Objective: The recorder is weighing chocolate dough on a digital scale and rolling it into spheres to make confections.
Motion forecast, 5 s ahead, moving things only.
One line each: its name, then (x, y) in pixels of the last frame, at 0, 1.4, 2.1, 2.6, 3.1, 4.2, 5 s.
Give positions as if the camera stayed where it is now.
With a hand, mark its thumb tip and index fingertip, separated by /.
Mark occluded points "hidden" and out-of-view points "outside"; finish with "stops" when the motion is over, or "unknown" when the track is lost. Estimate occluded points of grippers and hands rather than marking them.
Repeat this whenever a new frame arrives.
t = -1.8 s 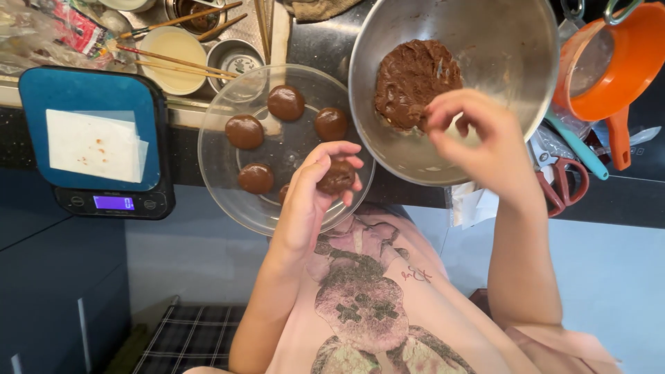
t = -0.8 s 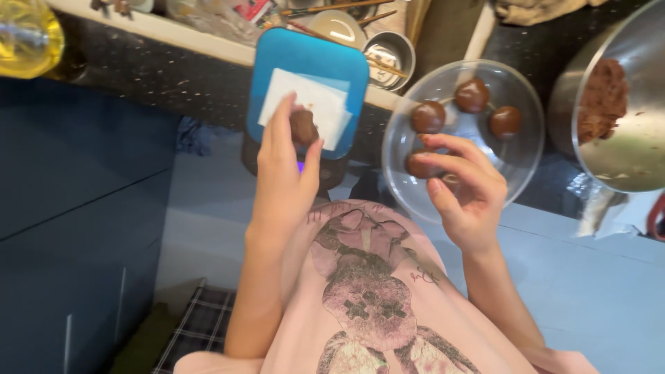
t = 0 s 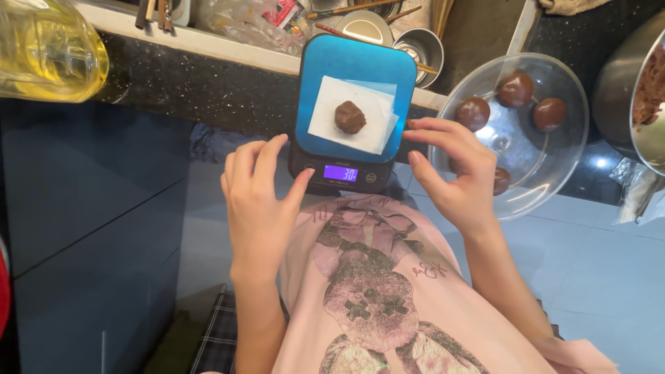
chocolate dough ball: (349, 117) (462, 200) (585, 216) (595, 217) (589, 216) (581, 234) (651, 222)
left hand: (310, 175)/(283, 138) (443, 151)/(460, 131) (553, 173)/(545, 139) (557, 169)/(517, 129) (561, 153)/(523, 107) (531, 139)/(534, 120) (612, 174)/(577, 123)
right hand: (412, 155)/(411, 134) (493, 153)/(519, 97) (657, 191)/(625, 118) outside/(618, 125) outside/(582, 134) outside/(658, 175) outside

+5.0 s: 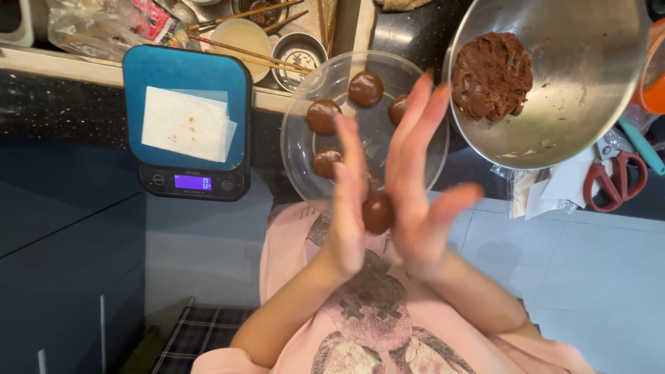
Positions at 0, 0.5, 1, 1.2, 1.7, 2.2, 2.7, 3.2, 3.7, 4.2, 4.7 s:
chocolate dough ball: (377, 212) (360, 207) (359, 204) (359, 203) (359, 201) (338, 199) (359, 166) (373, 142) (365, 133) (364, 127) (364, 127)
left hand: (331, 164)/(339, 114) (316, 142)/(359, 117) (329, 202)/(370, 115) (323, 221)/(361, 117) (332, 128)/(397, 125) (315, 138)/(358, 109) (366, 165)/(303, 90) (284, 143)/(286, 85) (273, 147)/(288, 96) (383, 138)/(378, 105) (541, 71)/(561, 49)
right hand: (461, 205)/(422, 99) (421, 205)/(400, 109) (329, 234)/(343, 133) (324, 239)/(335, 138) (441, 209)/(428, 91) (337, 216)/(340, 109) (381, 171)/(350, 153) (375, 151)/(380, 129) (364, 137)/(374, 104) (483, 144)/(506, 118) (496, 118)/(507, 85)

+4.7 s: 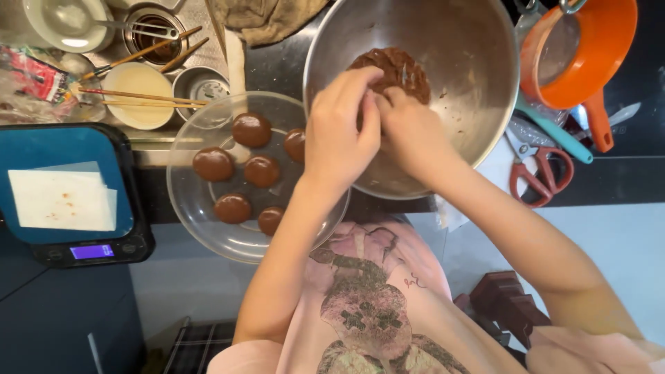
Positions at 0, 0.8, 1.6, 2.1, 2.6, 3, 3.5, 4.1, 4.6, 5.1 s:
chocolate dough ball: hidden (394, 121) (221, 207) (54, 213) (57, 197) stops
small pinch of chocolate dough: hidden hidden hidden hidden hidden hidden hidden hidden (367, 123) (257, 192)
left hand: (369, 96)/(378, 74) (366, 96)/(369, 72) (171, 168)/(215, 155) outside outside outside outside (291, 173)/(297, 155) (321, 162)/(322, 142) (228, 220)/(211, 182)
right hand: (375, 134)/(376, 100) (388, 139)/(388, 115) (190, 253)/(185, 191) (9, 245)/(4, 203) (13, 216)/outside (17, 215)/outside (69, 213)/(50, 191) (365, 127)/(375, 96) (360, 129)/(370, 120) (267, 206)/(256, 181)

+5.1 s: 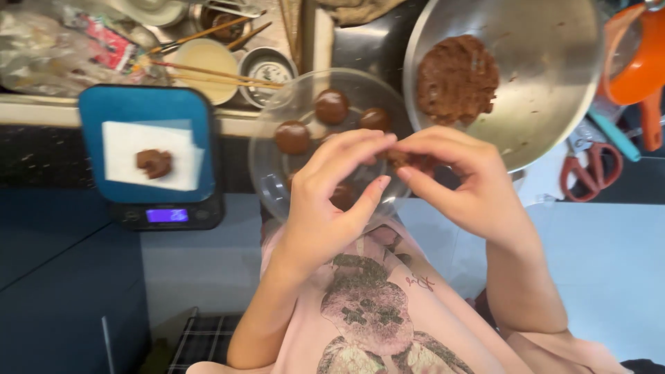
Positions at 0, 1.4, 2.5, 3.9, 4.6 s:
small pinch of chocolate dough: (398, 158) (189, 142) (169, 173) (91, 173) (92, 173)
left hand: (384, 179)/(388, 138) (115, 133)/(107, 114) (115, 212)/(80, 165) (98, 179)/(89, 164) (102, 179)/(91, 162)
right hand: (405, 172)/(399, 147) (195, 153)/(198, 136) (179, 180)/(180, 153) (169, 170)/(150, 152) (159, 164)/(146, 148)

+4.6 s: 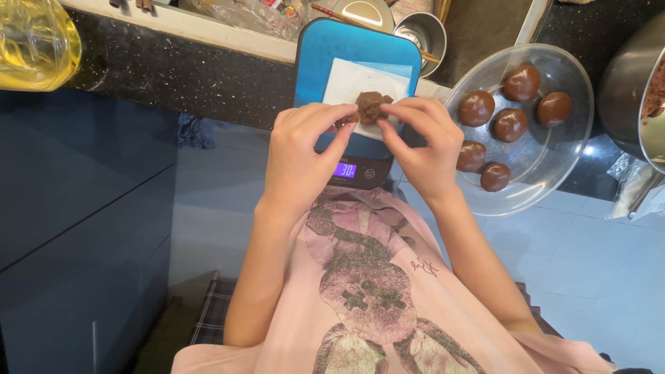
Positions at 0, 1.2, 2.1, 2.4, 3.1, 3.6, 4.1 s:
chocolate dough ball: (372, 106) (372, 106) (373, 110) (385, 103) (476, 167) (555, 205) (633, 244)
left hand: (352, 128)/(353, 110) (364, 122)/(376, 89) (347, 129)/(344, 113) (349, 127)/(345, 108) (457, 114)/(496, 113) (530, 139)/(549, 99) (546, 212)/(524, 171)
right hand: (383, 123)/(388, 105) (429, 124)/(443, 89) (366, 135)/(374, 95) (383, 117)/(396, 81) (460, 187)/(485, 155) (645, 240)/(613, 150) outside/(626, 134)

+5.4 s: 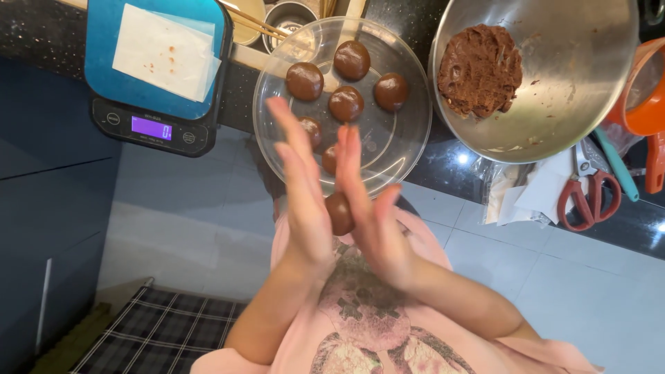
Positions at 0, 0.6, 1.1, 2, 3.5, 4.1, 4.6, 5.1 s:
chocolate dough ball: (339, 213) (344, 199) (348, 188) hidden (286, 113) (287, 108) stops
left hand: (276, 148)/(273, 100) (401, 187)/(358, 130) (339, 155)/(300, 95) (299, 149)/(336, 95) (247, 93)/(279, 107) (259, 95)/(275, 102) (257, 104)/(257, 89) (264, 112)/(266, 81)
right hand: (409, 182)/(355, 122) (463, 118)/(391, 88) (407, 164)/(343, 139) (303, 211)/(294, 124) (284, 115)/(286, 91) (282, 128)/(292, 76) (296, 129)/(299, 91) (319, 148)/(324, 109)

